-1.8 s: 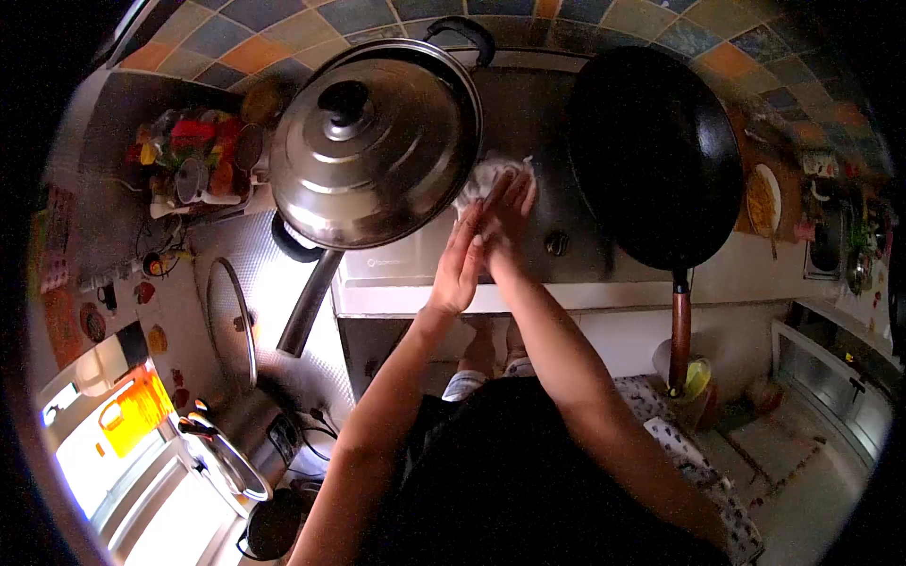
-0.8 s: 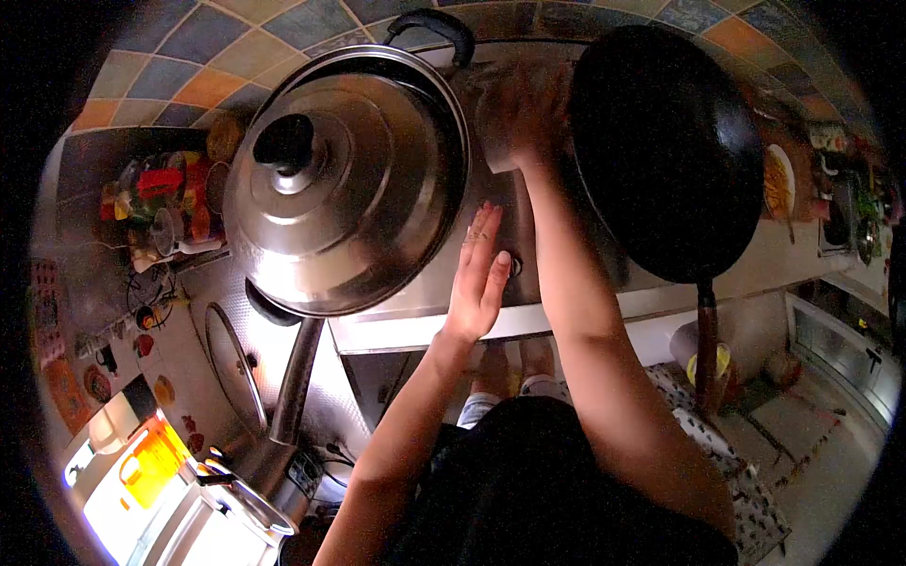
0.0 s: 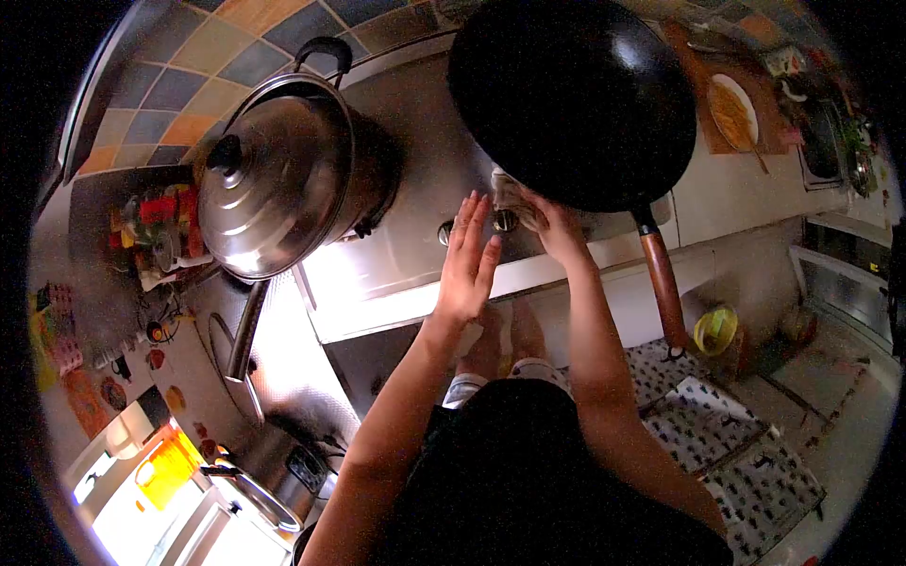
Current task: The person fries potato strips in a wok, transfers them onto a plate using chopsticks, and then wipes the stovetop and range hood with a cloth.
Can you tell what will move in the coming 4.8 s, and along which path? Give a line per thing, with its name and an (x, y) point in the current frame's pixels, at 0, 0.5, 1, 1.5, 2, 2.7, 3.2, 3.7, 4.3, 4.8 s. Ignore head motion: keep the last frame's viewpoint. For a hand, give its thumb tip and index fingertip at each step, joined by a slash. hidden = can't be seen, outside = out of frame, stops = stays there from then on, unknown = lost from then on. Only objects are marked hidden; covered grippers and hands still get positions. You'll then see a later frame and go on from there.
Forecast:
white cleaning cloth: (515, 201) (586, 233) (479, 249) (455, 186) (500, 274) (603, 254) (461, 356) (574, 410) (834, 325) (885, 236)
left hand: (496, 240)/(484, 201) (494, 284)/(481, 242) (458, 306)/(441, 268) (453, 308)/(439, 271) (483, 315)/(470, 276) (515, 329)/(509, 289) (437, 363)/(423, 327) (564, 446)/(562, 421) (844, 380)/(859, 355) unknown
right hand: (531, 219)/(523, 197) (588, 240)/(608, 215) (446, 297)/(461, 255) (450, 224)/(453, 194) (515, 294)/(515, 256) (564, 289)/(591, 257) (486, 340)/(472, 331) (600, 409)/(589, 366) (816, 325)/(797, 306) unknown

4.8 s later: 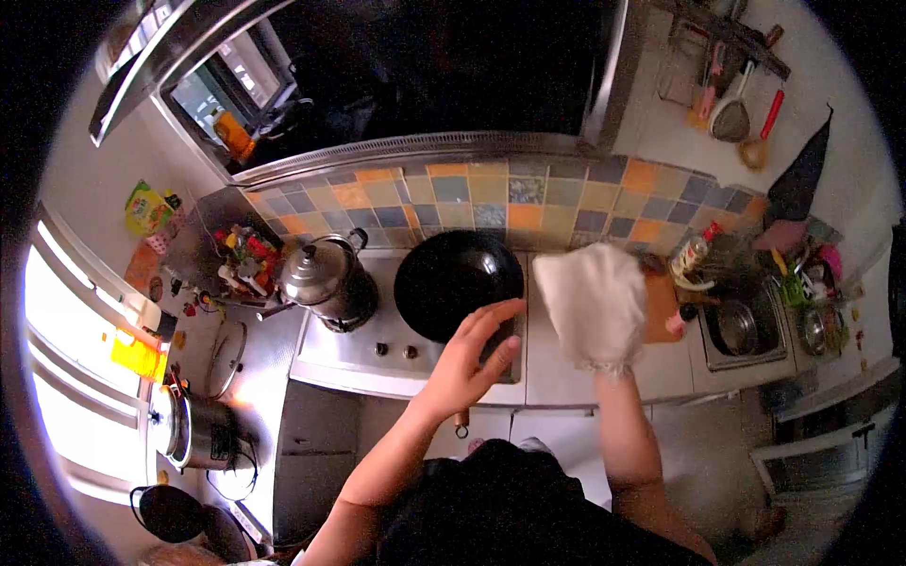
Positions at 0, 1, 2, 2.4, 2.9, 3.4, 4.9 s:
white cleaning cloth: (595, 304) outside (309, 37) (344, 96) outside (558, 28) (358, 153)
left hand: (517, 344)/(518, 309) (584, 67)/(570, 12) (332, 87)/(300, 61) (378, 138)/(341, 112) (497, 47)/(461, 1) (599, 120)/(585, 68) (399, 218)/(368, 197)
right hand: (616, 290)/(608, 263) (521, 4)/outside (286, 66)/(273, 28) (343, 116)/(307, 104) (430, 11)/outside (547, 55)/(535, 19) (356, 171)/(331, 162)

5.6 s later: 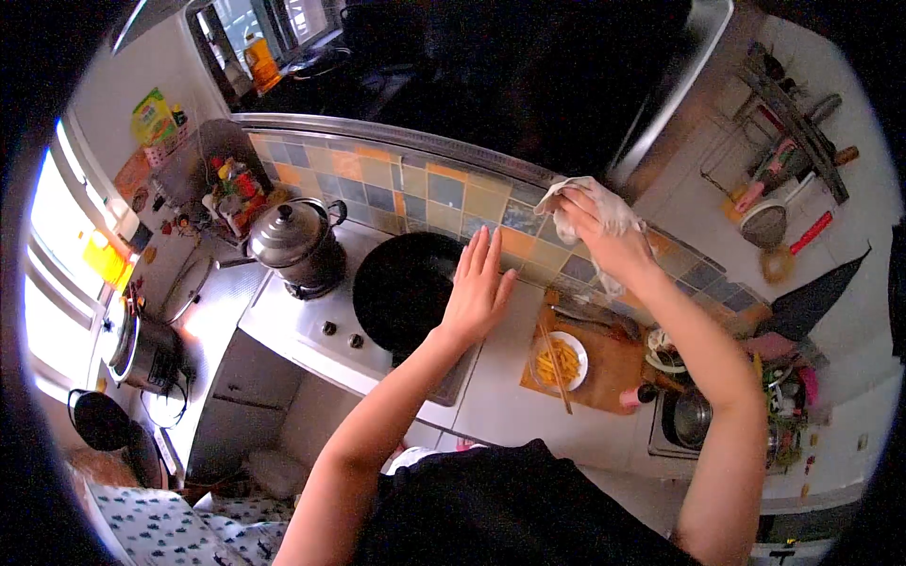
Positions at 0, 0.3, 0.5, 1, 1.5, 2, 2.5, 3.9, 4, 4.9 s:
white cleaning cloth: (595, 212) (615, 290) (586, 311) (524, 300) outside outside outside outside outside (734, 136)
left hand: (509, 272)/(495, 231) (529, 280)/(520, 248) (533, 290)/(534, 272) (483, 234)/(490, 244) (522, 117)/(522, 89) (442, 24)/(443, 7) (319, 65)/(323, 49) outside outside (647, 157)/(703, 97)
right hand: (580, 221)/(565, 200) (624, 284)/(627, 248) (621, 301)/(599, 279) (583, 288)/(556, 278) outside outside outside outside outside (709, 143)/(724, 112)

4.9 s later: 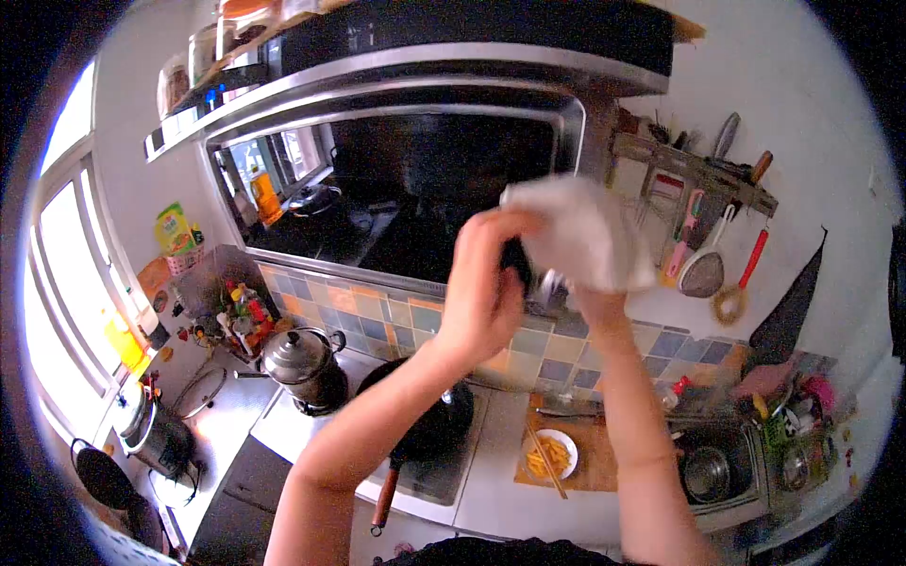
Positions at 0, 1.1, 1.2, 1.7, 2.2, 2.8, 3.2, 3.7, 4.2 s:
white cleaning cloth: (583, 231) (515, 332) (514, 331) (511, 331) (505, 403) (547, 458) (421, 490) (389, 507) (450, 479)
black glass range hood panel: (389, 195) (389, 195) (389, 195) (389, 195) (400, 243) (369, 224) (354, 177) (355, 172) (390, 215)
left hand: (505, 275)/(525, 225) (474, 398)/(470, 372) (463, 397)/(458, 370) (431, 373)/(429, 344) (418, 376)/(422, 334) (355, 391)/(394, 378) (298, 386)/(186, 354) (289, 381)/(224, 361) (424, 356)/(469, 338)
right hand: (580, 241)/(589, 210) (515, 330)/(532, 315) (510, 326)/(531, 313) (516, 323)/(525, 318) (510, 389)/(522, 374) (573, 444)/(598, 407) (437, 477)/(455, 448) (396, 494)/(410, 468) (476, 466)/(481, 440)

